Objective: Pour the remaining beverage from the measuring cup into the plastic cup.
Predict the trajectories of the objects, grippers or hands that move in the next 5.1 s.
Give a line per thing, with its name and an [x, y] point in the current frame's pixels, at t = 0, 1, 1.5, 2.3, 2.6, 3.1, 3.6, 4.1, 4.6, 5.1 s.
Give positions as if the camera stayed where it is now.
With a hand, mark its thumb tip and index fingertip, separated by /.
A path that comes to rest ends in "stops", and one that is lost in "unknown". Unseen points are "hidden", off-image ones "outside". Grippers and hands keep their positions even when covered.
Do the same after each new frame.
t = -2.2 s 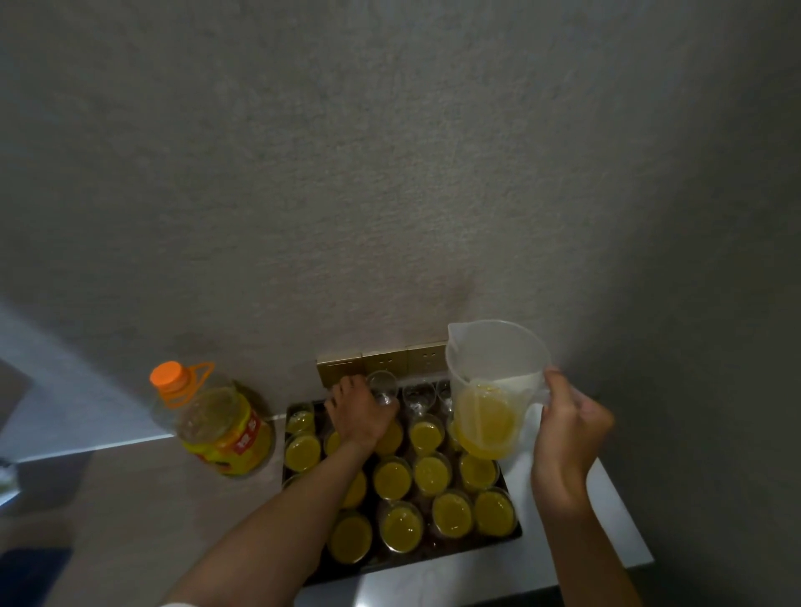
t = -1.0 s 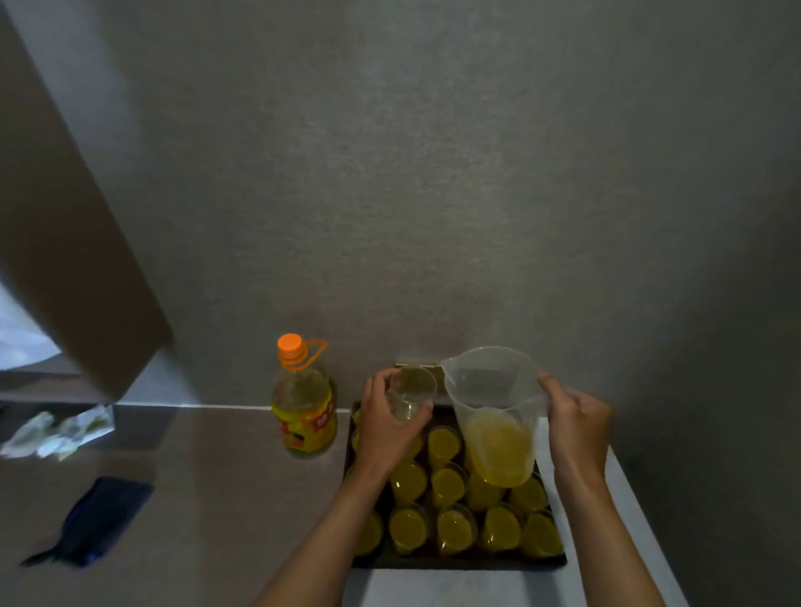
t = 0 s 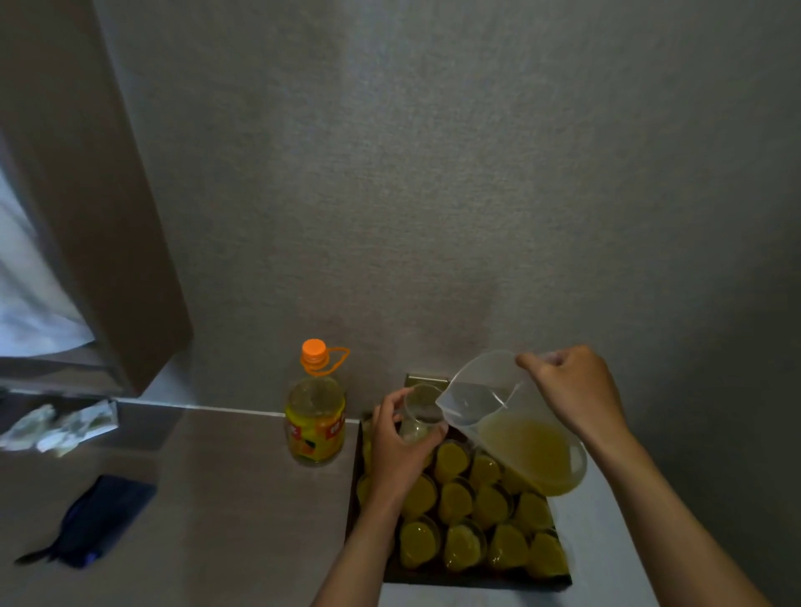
clear plastic measuring cup: [513, 419] [530, 421] [540, 418] [543, 413] [543, 412] [544, 413] [544, 416] [546, 417] [543, 417] [540, 416]
small clear plastic cup: [421, 413] [430, 430] [437, 432] [440, 434] stops
left hand: [448, 424]/[416, 391] [456, 444]/[428, 406] [465, 448]/[437, 409] stops
right hand: [519, 354]/[554, 386] [517, 349]/[550, 375] [519, 349]/[555, 374] [523, 343]/[555, 366] [526, 346]/[563, 366] [523, 346]/[562, 370] [525, 351]/[558, 371] [526, 352]/[557, 370] [522, 352]/[550, 375] [518, 353]/[548, 372]

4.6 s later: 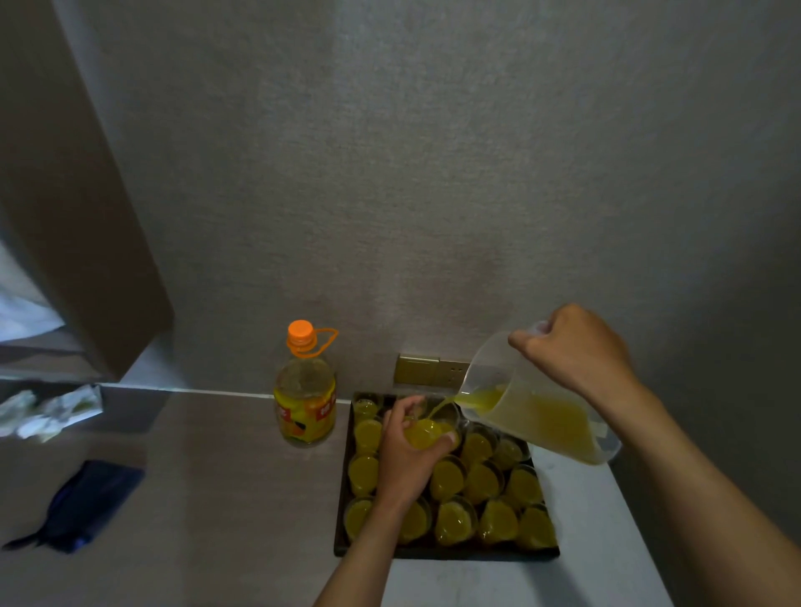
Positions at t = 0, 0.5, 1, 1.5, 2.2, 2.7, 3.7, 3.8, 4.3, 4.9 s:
clear plastic measuring cup: [536, 398] [532, 397] [527, 398] [534, 397] [559, 397] [586, 399] [621, 395] [625, 395] [621, 396] [626, 403]
small clear plastic cup: [432, 422] [432, 420] [432, 422] [438, 411] [446, 391] [456, 388] [448, 406] [449, 407] [452, 406] hidden
left hand: [454, 434]/[426, 397] [453, 431]/[427, 394] [456, 429]/[429, 392] [461, 420]/[431, 382] [464, 411]/[447, 366] [470, 409]/[454, 373] [461, 415]/[440, 399] [461, 415]/[440, 399] [464, 416]/[442, 387] [485, 432]/[478, 391]
right hand: [515, 332]/[544, 355] [510, 333]/[541, 353] [513, 333]/[551, 353] [539, 334]/[567, 362] [605, 366]/[628, 406] [633, 391]/[646, 429] [669, 400]/[667, 420] [676, 402]/[678, 427] [670, 399]/[669, 427] [677, 407]/[679, 439]

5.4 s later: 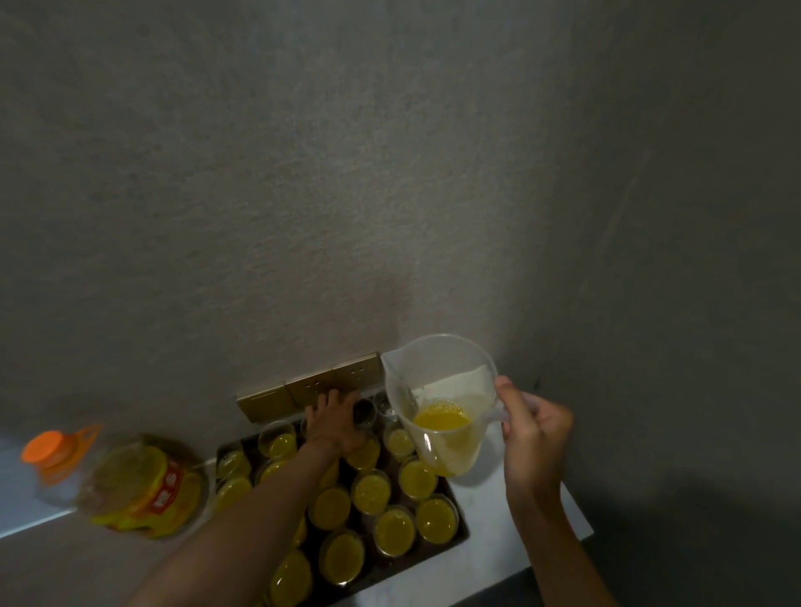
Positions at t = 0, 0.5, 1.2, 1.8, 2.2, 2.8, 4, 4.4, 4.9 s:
clear plastic measuring cup: [442, 400] [461, 404] [444, 413] [351, 460] [268, 474] [217, 467] [208, 470] [204, 474] [201, 472]
small clear plastic cup: [362, 412] [363, 410] [357, 392] [301, 444] [242, 458] [185, 465] [191, 487] [197, 491] [201, 492]
left hand: [370, 432]/[359, 392] [379, 418]/[357, 395] [380, 405]/[347, 369] [327, 454]/[275, 424] [263, 468]/[209, 449] [204, 476]/[146, 455] [198, 514]/[159, 475] [206, 516]/[166, 480] [211, 516]/[165, 485]
right hand: [501, 382]/[498, 432] [521, 384]/[516, 429] [499, 387]/[507, 444] [407, 411]/[420, 482] [319, 405]/[337, 474] [222, 381]/[255, 432] [161, 391]/[189, 422] [154, 396]/[182, 424] [147, 394]/[180, 420]

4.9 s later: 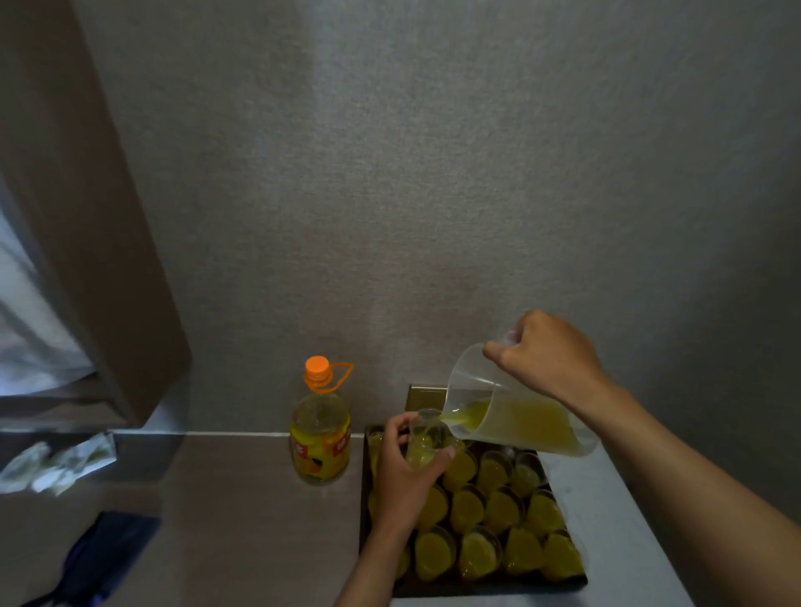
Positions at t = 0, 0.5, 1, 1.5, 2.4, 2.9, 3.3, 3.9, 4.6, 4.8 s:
clear plastic measuring cup: [518, 400] [517, 400] [519, 398] [519, 399] [519, 407] [517, 419] [519, 421] [550, 416] [610, 425] [624, 426]
small clear plastic cup: [427, 437] [428, 440] [429, 442] [428, 442] [427, 444] [430, 447] [435, 444] [459, 428] [490, 412] [498, 414]
left hand: [454, 450]/[419, 418] [451, 452]/[417, 421] [453, 455]/[418, 423] [452, 457]/[418, 424] [453, 458]/[418, 424] [458, 458]/[425, 426] [460, 454]/[425, 423] [478, 437]/[446, 400] [503, 430]/[491, 392] [511, 430]/[496, 395]
right hand: [487, 342]/[517, 362] [487, 342]/[516, 362] [489, 340]/[518, 360] [489, 342]/[517, 361] [492, 350]/[520, 368] [503, 360]/[538, 380] [527, 363]/[556, 390] [601, 396]/[609, 436] [662, 424]/[671, 464] [678, 427]/[678, 463]

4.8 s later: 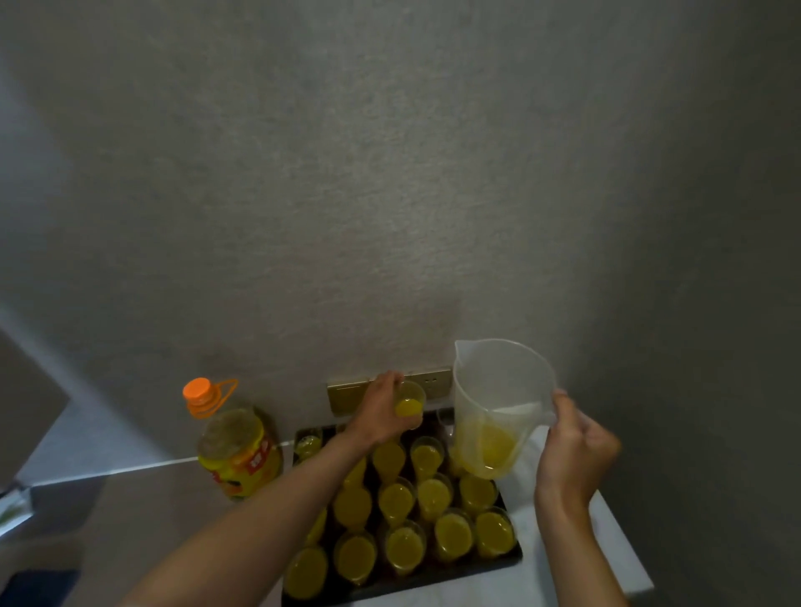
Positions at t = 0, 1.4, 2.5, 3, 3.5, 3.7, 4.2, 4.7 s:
clear plastic measuring cup: [499, 405] [532, 405] [535, 413] [540, 410] [517, 414] [502, 416] [443, 421] [381, 405]
small clear plastic cup: [408, 402] [423, 425] hidden hidden hidden hidden hidden hidden
small clear plastic cup: hidden [452, 419] [452, 419] [455, 418] [454, 412] [449, 402] [379, 404] [320, 414]
left hand: [421, 418]/[406, 382] [432, 427]/[411, 403] [462, 420]/[437, 402] [466, 419]/[444, 404] [473, 418]/[453, 391] [472, 413]/[449, 379] [403, 409]/[370, 376] [347, 415]/[315, 389]
right hand: [555, 397]/[549, 440] [580, 402]/[574, 433] [582, 408]/[573, 441] [583, 400]/[576, 437] [563, 403]/[560, 444] [549, 401]/[544, 446] [493, 396]/[491, 437] [412, 345]/[432, 380]

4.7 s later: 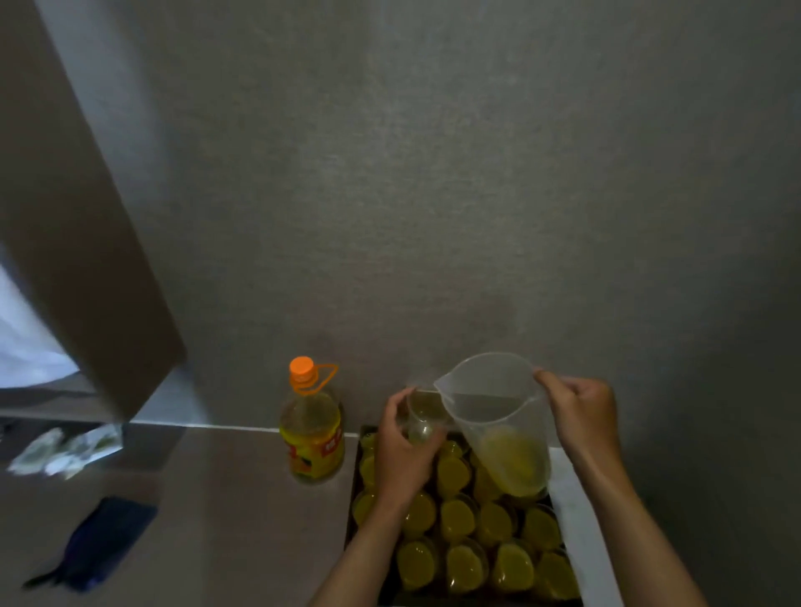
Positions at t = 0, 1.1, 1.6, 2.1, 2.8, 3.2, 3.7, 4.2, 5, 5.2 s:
clear plastic measuring cup: [498, 421] [495, 388] [503, 387] [512, 393] [522, 392] stops
small clear plastic cup: [423, 415] [401, 420] [407, 424] [415, 430] [417, 437] stops
left hand: [450, 423]/[419, 391] [423, 431]/[395, 393] [431, 436]/[401, 397] [436, 446]/[409, 407] [440, 453]/[411, 413] [441, 454]/[409, 415] stops
right hand: [535, 369]/[560, 407] [476, 320]/[506, 341] [471, 325]/[509, 342] [474, 330]/[508, 348] [479, 324]/[512, 345] [483, 323]/[518, 343] [478, 322]/[513, 343] [477, 319]/[513, 338] [473, 323]/[513, 342] [472, 323]/[510, 341]

